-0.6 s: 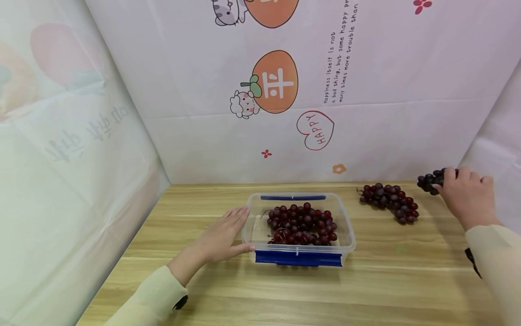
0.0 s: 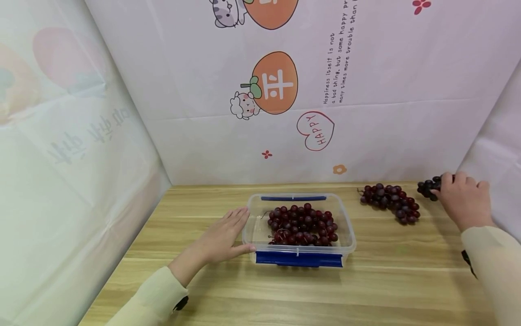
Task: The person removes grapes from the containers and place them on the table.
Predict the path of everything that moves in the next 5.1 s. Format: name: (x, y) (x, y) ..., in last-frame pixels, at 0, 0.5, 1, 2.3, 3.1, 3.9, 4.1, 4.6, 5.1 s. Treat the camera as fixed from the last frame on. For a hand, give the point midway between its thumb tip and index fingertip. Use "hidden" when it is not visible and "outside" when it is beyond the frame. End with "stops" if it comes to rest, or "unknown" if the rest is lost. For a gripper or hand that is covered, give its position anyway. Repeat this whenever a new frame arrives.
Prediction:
bunch of black grapes: (447, 191) (447, 195) (448, 198) (453, 206) (457, 210) stops
right hand: (451, 191) (449, 192) (455, 198) (463, 210) (464, 214) (463, 212) (464, 210) (457, 195) (438, 175)

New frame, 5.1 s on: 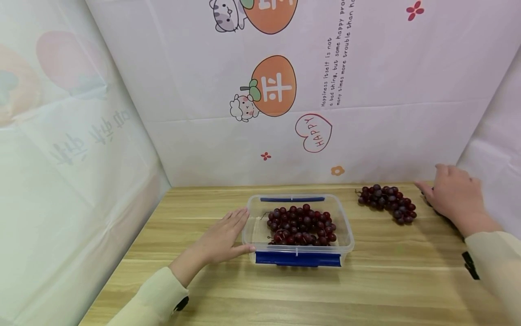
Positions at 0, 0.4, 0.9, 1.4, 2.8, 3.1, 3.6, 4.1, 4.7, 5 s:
right hand: (433, 175) (410, 167) (379, 168) (344, 180) (297, 221) (296, 228) (297, 237) (302, 240) stops

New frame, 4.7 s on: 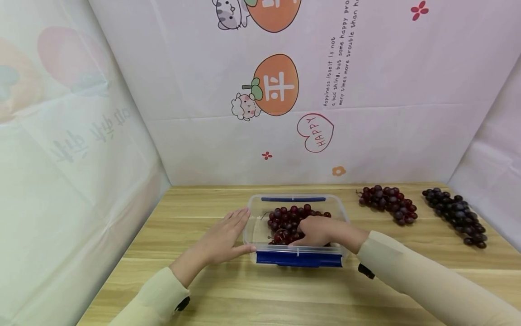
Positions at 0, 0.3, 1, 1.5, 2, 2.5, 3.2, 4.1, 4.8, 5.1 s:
long bunch of large red grapes: (300, 238) (301, 238) (301, 238) (303, 237) (305, 234) (307, 230) (306, 219) (310, 208) (320, 203) (325, 200)
right hand: (304, 244) (302, 244) (299, 240) (298, 239) (300, 238) (300, 236) (299, 222) (302, 210) (312, 203) (315, 199)

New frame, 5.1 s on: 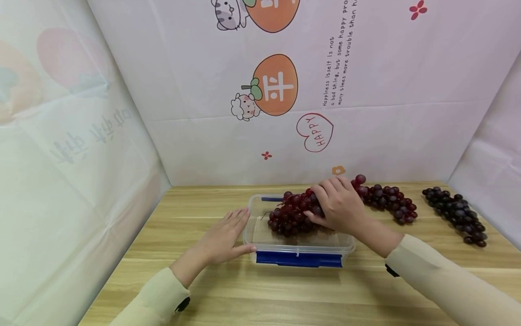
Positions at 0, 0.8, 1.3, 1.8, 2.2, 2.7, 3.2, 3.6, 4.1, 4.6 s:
long bunch of large red grapes: (325, 199) (342, 189) (361, 187) (381, 187) (393, 191) (405, 194) (412, 199) (415, 205) (417, 215) (417, 221)
right hand: (315, 199) (332, 189) (350, 186) (370, 185) (381, 187) (392, 191) (399, 196) (402, 201) (404, 212) (404, 218)

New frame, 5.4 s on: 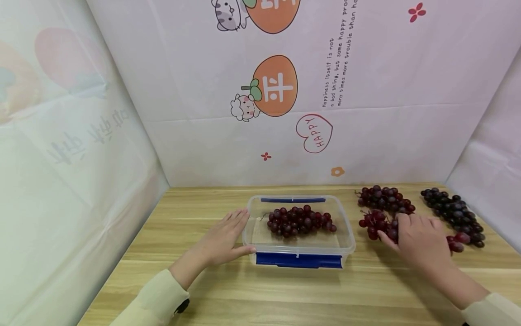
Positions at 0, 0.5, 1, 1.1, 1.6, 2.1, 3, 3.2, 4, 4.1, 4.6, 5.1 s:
long bunch of large red grapes: (411, 234) (408, 237) (407, 241) stops
right hand: (397, 234) (394, 238) (394, 240) (393, 240) (393, 238) (394, 235) (394, 227) (391, 221) (364, 194) (358, 194) (333, 196) (316, 204)

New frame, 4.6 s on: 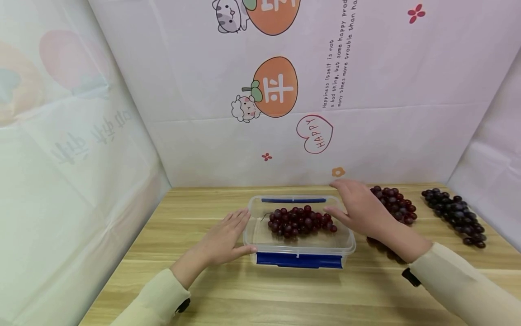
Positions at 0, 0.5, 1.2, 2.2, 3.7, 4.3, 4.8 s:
right hand: (333, 197) (316, 204) (304, 214) (299, 222) (299, 228) stops

